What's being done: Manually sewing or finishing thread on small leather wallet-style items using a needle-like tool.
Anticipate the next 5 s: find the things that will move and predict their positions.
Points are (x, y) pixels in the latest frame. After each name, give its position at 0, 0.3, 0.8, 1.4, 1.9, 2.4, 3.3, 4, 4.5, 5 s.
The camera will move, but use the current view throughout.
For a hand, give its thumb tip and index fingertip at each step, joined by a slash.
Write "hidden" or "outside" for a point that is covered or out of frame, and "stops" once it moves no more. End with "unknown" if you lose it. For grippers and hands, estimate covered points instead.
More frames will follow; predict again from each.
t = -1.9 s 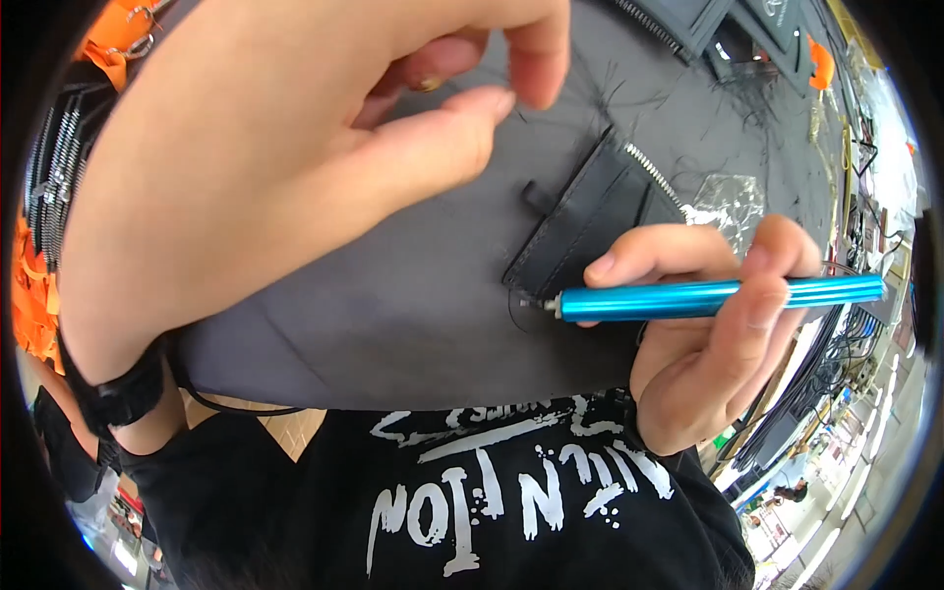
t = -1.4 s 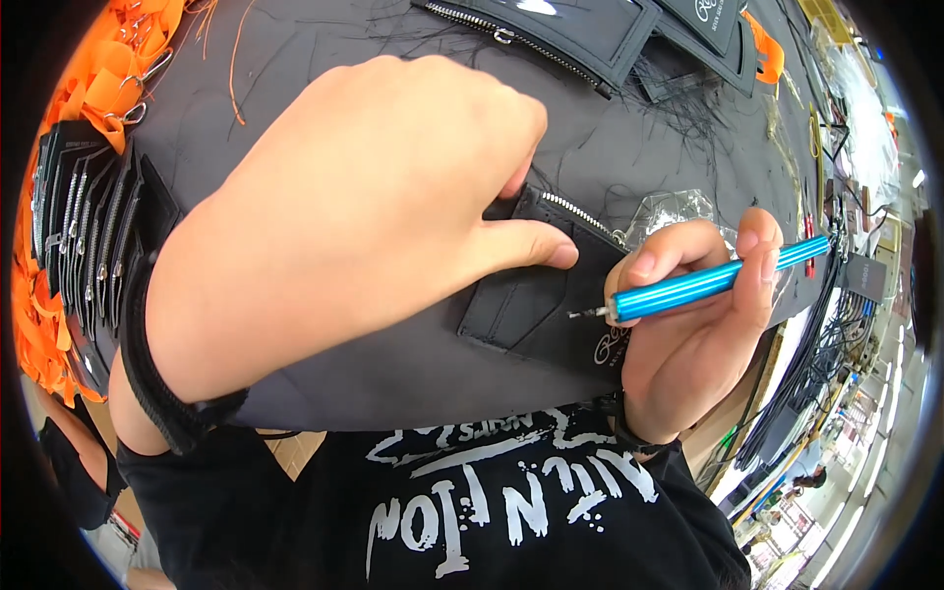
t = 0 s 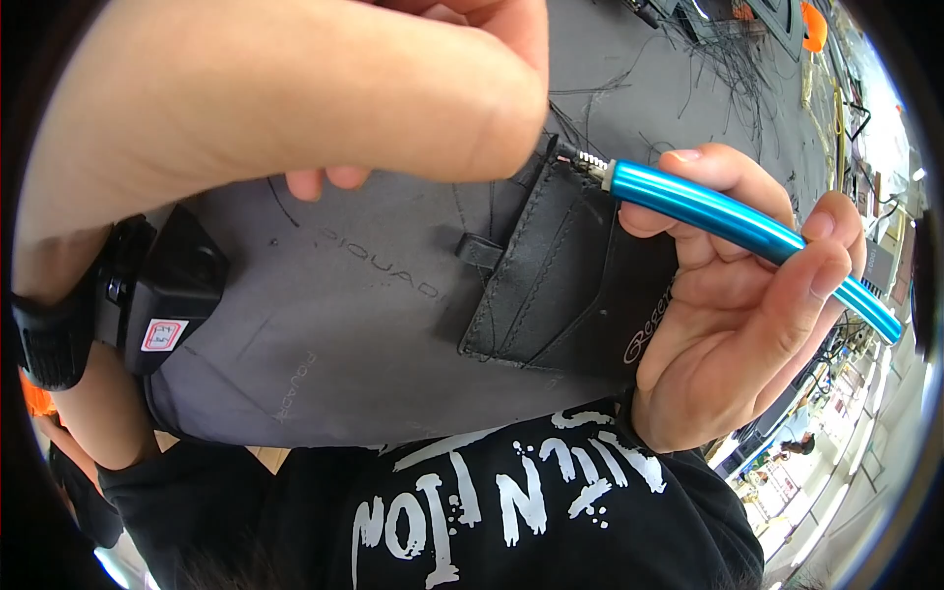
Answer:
blue pen-shaped thread burner: (745, 226) (748, 231) (742, 227) (773, 289) (834, 388) (793, 297) (783, 307) (789, 283) (787, 289) (780, 287)
black leather zip card wallet: (575, 273) (575, 273) (575, 273) (596, 272) (744, 238) (756, 239) stops
left hand: (444, 118)/(427, 117) (455, 114)/(430, 119) (437, 112)/(410, 120) (522, 253)/(535, 115) (458, 229)/(471, 214) (496, 201)/(480, 166) (498, 246)/(541, 221) (430, 223)/(504, 184) (447, 257)/(512, 211) (418, 262)/(487, 222)
right hand: (850, 271)/(800, 198) (844, 263)/(792, 195) (853, 277)/(800, 193) (848, 283)/(816, 247) (861, 373)/(843, 353) (821, 275)/(798, 256) (835, 277)/(805, 258) (843, 299)/(796, 246) stops

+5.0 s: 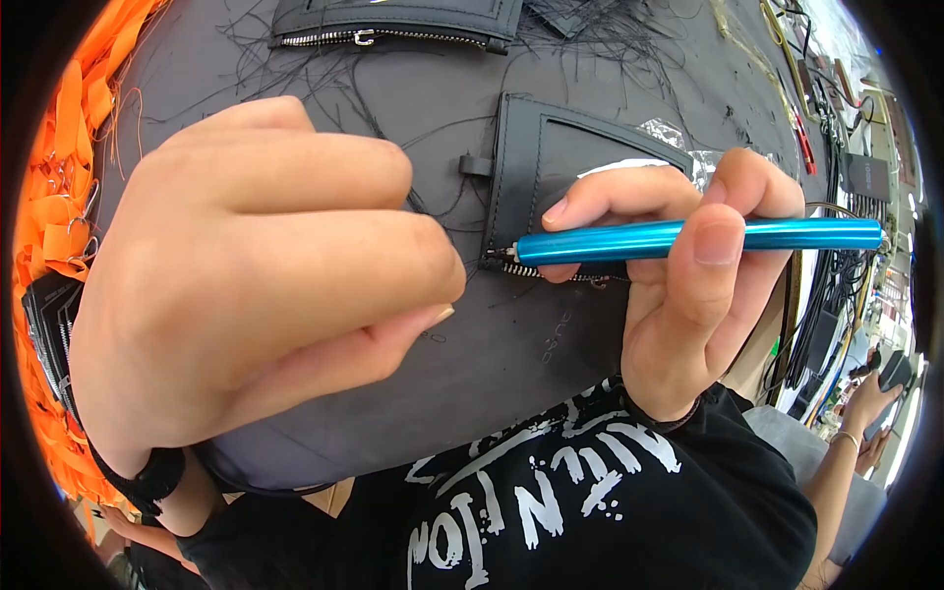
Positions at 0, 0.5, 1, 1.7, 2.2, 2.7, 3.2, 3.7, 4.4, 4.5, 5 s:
blue pen-shaped thread burner: (690, 237) (690, 240) (694, 239) (734, 227) (683, 186) (676, 189) (703, 188) (795, 218) (779, 227) (777, 222) (765, 213)
black leather zip card wallet: (583, 177) (583, 177) (583, 177) (608, 224) (589, 232) (589, 232) (589, 232) (553, 216) (502, 177) stops
left hand: (379, 319)/(408, 280) (379, 333)/(412, 295) (363, 342)/(399, 315) (437, 282)/(442, 248) (397, 221)/(384, 190) unknown
right hand: (752, 222)/(706, 187) (746, 221)/(707, 188) (738, 221)/(700, 185) (792, 170)/(748, 163) (750, 169)/(696, 134) (755, 167)/(696, 133) (775, 154)/(717, 126) (833, 194)/(809, 186) (819, 197)/(797, 191) (815, 192)/(791, 185) (803, 183)/(763, 174)

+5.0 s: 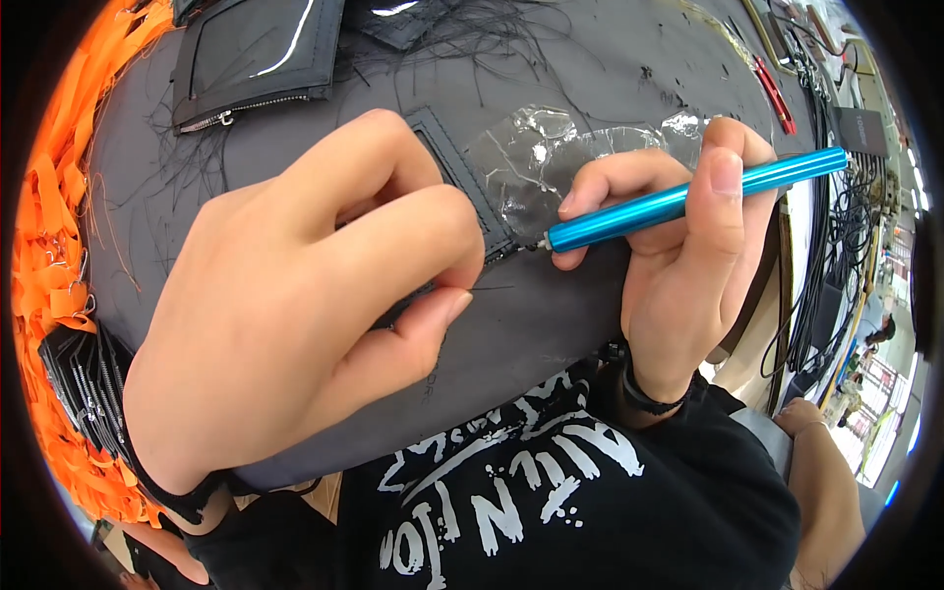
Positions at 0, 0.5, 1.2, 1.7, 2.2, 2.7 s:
blue pen-shaped thread burner: (690, 196) hidden hidden (704, 206) (738, 213) (733, 186)
black leather zip card wallet: (413, 199) (413, 199) (413, 199) (413, 199) (304, 147) hidden
left hand: (413, 308)/(423, 277) (423, 332)/(446, 294) (426, 340)/(432, 300) (139, 119)/(133, 59) (255, 258)/(248, 161) unknown

